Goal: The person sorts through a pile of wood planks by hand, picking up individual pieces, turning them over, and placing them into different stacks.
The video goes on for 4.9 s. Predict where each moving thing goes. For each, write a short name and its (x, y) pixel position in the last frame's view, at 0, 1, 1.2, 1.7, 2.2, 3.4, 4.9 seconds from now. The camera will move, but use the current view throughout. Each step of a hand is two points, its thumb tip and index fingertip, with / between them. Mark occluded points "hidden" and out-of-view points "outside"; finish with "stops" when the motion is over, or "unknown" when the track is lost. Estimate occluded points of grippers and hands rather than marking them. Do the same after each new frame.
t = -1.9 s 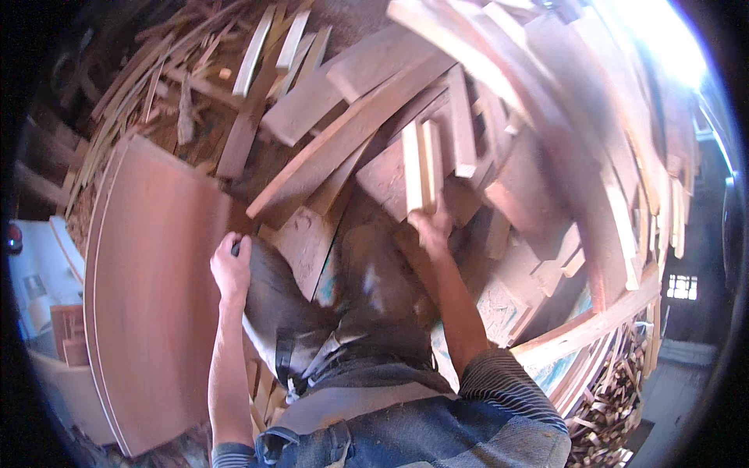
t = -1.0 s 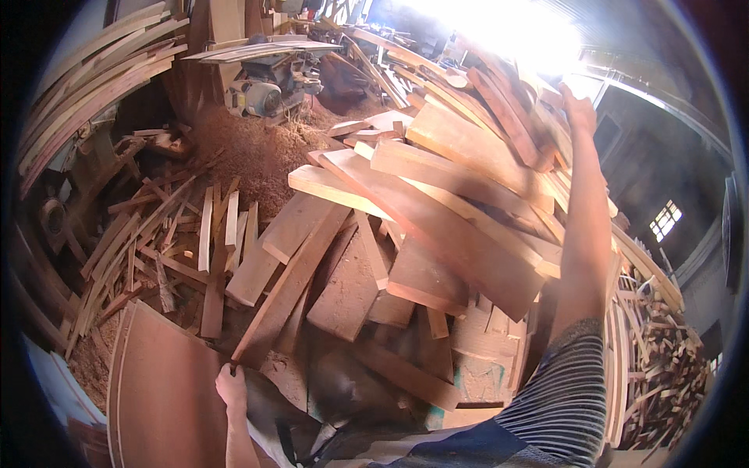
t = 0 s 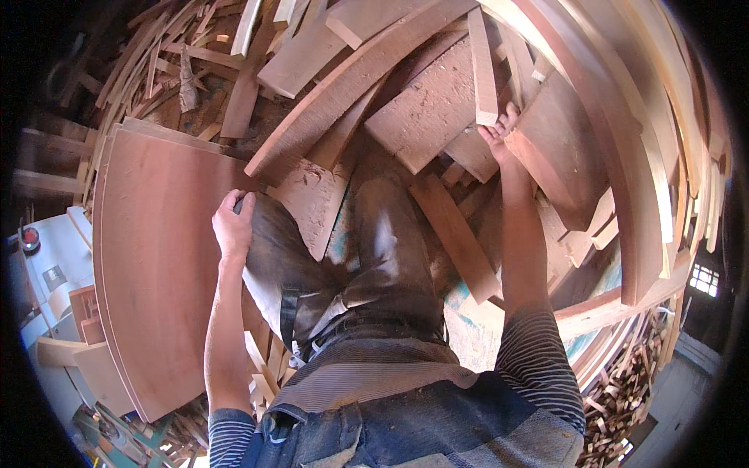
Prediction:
long square-edged wood batten: (482, 64) (482, 64) (482, 64) (482, 64) (455, 121) (451, 179) (405, 93)
left hand: (251, 194)/(244, 193) (245, 202)/(240, 201) (247, 201)/(240, 200) (251, 196)/(245, 196) (248, 192)/(243, 192) (249, 191)/(241, 190) (231, 214)/(226, 212)
right hand: (510, 111)/(499, 109) (545, 96)/(536, 90) (541, 75)/(540, 73) (435, 110)/(439, 111) (442, 197)/(453, 180) (438, 217)/(442, 213) (407, 136)/(412, 126)

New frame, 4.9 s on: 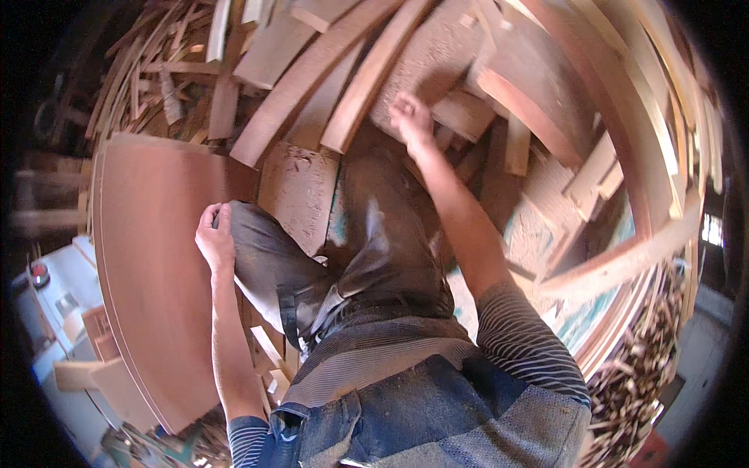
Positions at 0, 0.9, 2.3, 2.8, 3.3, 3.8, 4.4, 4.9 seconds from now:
flat reddish-brown plank: hidden (468, 219) (538, 305) (536, 282) (550, 292) stops
flat brown plank: (497, 187) (497, 187) (497, 187) (497, 187) (488, 197) (509, 282) (508, 271) (513, 269)
left hand: (226, 207)/(221, 207) (241, 177)/(234, 177) (260, 160)/(247, 159) (244, 167)/(233, 167) (250, 169)/(237, 168) (252, 158)/(240, 157) (239, 163)/(228, 163) (243, 161)/(230, 160)
right hand: (391, 106)/(395, 96) (474, 240)/(493, 233) (522, 307)/(517, 303) (499, 249)/(504, 251) (488, 211)/(491, 215) (503, 289)/(495, 292) (484, 273)/(472, 282) (494, 269)/(489, 267)

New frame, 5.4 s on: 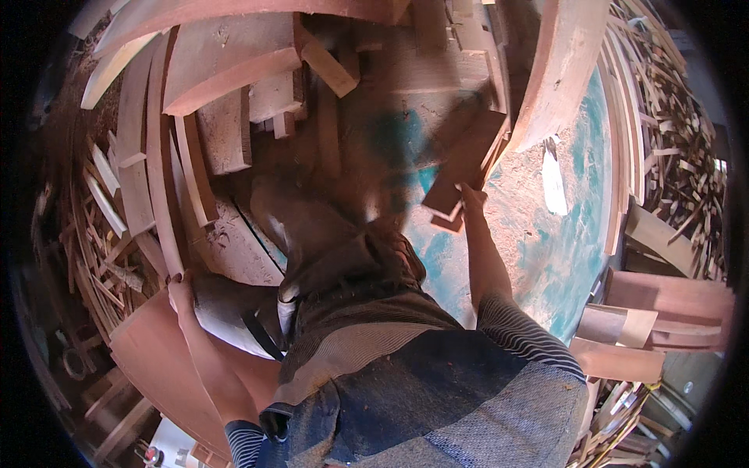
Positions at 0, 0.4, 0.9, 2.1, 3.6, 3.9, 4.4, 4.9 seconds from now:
flat reddish-brown plank: (472, 178) (462, 191) (457, 200) (426, 141) (419, 144) (419, 144) (419, 144) hidden
flat brown plank: (466, 161) (453, 185) (457, 192) (429, 131) (418, 133) (418, 133) (418, 133) hidden
flat light reddish plank: (475, 184) (467, 191) (464, 202) (429, 147) (420, 152) (420, 152) (420, 152) hidden
short rough-sawn curved wood piece: (328, 131) (328, 131) (328, 131) (328, 131) (362, 163) (372, 163) (356, 157) (193, 228)
left hand: (186, 270)/(183, 276) (188, 268)/(185, 274) (192, 266)/(188, 273) (191, 278)/(189, 286) (194, 282)/(186, 285) (192, 280)/(187, 283) (182, 273)/(177, 272) (187, 240)/(192, 216)
right hand: (456, 182)/(463, 189) (442, 225)/(466, 220) (452, 201)/(471, 196) (423, 126)/(424, 115) (376, 163)/(361, 181) (391, 162)/(381, 180) (400, 192)/(407, 172) (246, 221)/(218, 197)

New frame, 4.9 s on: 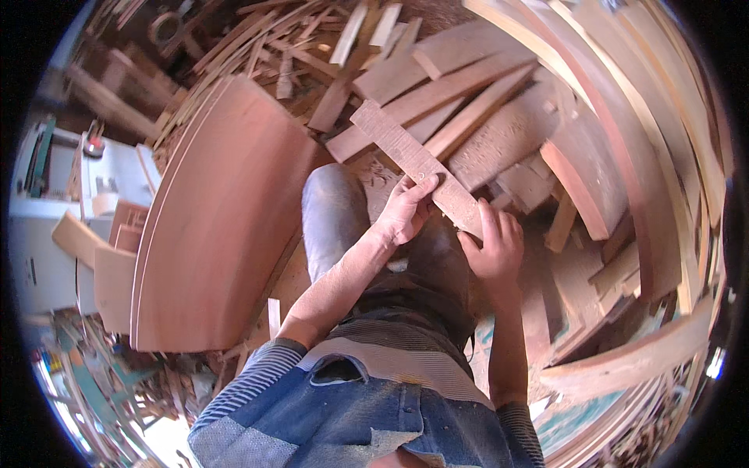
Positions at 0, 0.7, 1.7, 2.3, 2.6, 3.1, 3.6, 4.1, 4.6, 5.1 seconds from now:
short rough-sawn curved wood piece: (421, 167) (354, 179) (375, 165) (384, 150) (385, 157) (388, 164) (350, 164) (125, 79) hidden hidden
left hand: (429, 175)/(439, 167) (345, 148)/(365, 146) (374, 152)/(401, 148) (358, 135)/(391, 135) (372, 150)/(384, 141) (385, 164)/(389, 150) (351, 167)/(349, 153) (110, 86)/(127, 95) (331, 172)/(329, 164) (336, 179)/(331, 168)
right hand: (468, 230)/(487, 202) (443, 249)/(456, 217) (428, 258)/(442, 235) (461, 244)/(453, 234) (472, 237)/(460, 227) (476, 239)/(462, 234) (476, 215)/(461, 206) (472, 234)/(465, 230) (490, 277)/(489, 272) (510, 230)/(506, 232)

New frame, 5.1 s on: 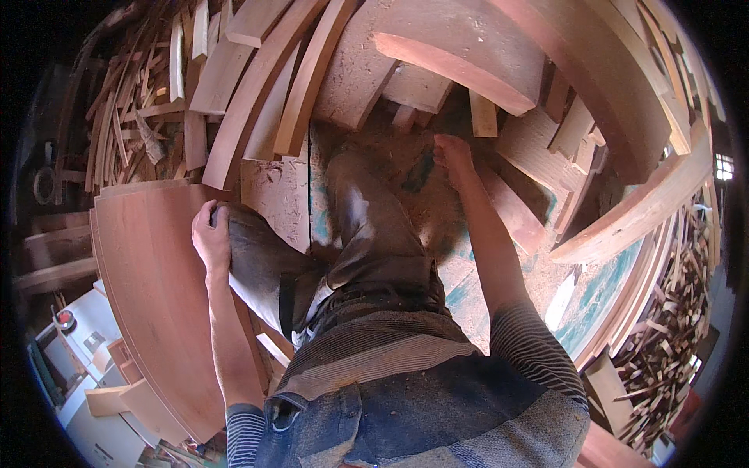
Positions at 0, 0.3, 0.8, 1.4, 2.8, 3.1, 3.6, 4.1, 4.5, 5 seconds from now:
pale yellowish wood strip: (482, 113) (482, 113) (482, 113) (482, 113) (457, 151) (418, 170) (312, 120) (303, 127) (296, 127) (311, 114)
left hand: (223, 209)/(215, 202) (223, 216)/(214, 210) (220, 225)/(210, 219) (218, 227)/(209, 222) (226, 200)/(217, 196) (231, 193)/(223, 188) (232, 196)/(224, 189) (231, 196)/(223, 190) (233, 195)/(225, 188) (233, 190)/(225, 184)
right hand: (435, 138)/(434, 141) (410, 120)/(412, 123) (405, 121)/(409, 121) (444, 103)/(441, 104) (475, 219)/(474, 207) (459, 260)/(459, 235) (416, 187)/(422, 155) (392, 176)/(400, 149) (395, 155)/(374, 167) (387, 160)/(394, 161)

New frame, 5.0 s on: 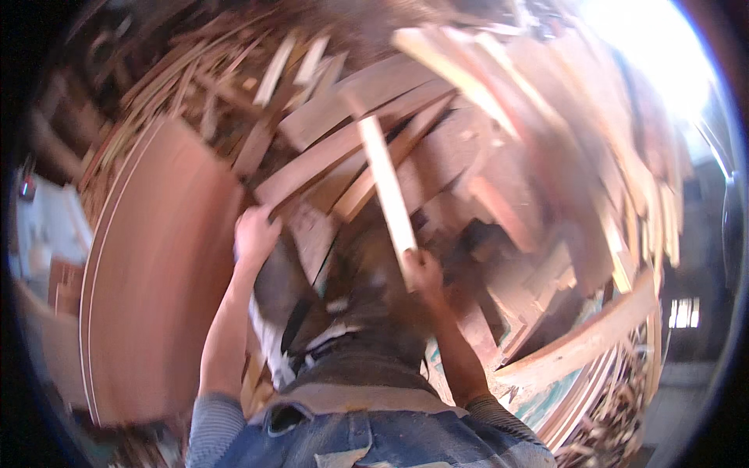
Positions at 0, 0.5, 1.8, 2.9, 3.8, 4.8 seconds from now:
pale yellowish wood strip: (387, 197) (558, 156) hidden hidden hidden hidden
left hand: (278, 219)/(271, 209) (278, 217)/(271, 209) (286, 306)/(296, 297) (359, 422)/(343, 401) (410, 460)/(389, 453) (566, 346)/(550, 328)
right hand: (408, 254)/(410, 257) (539, 263)/(526, 248) (428, 376)/(426, 357) outside/(462, 466) outside outside

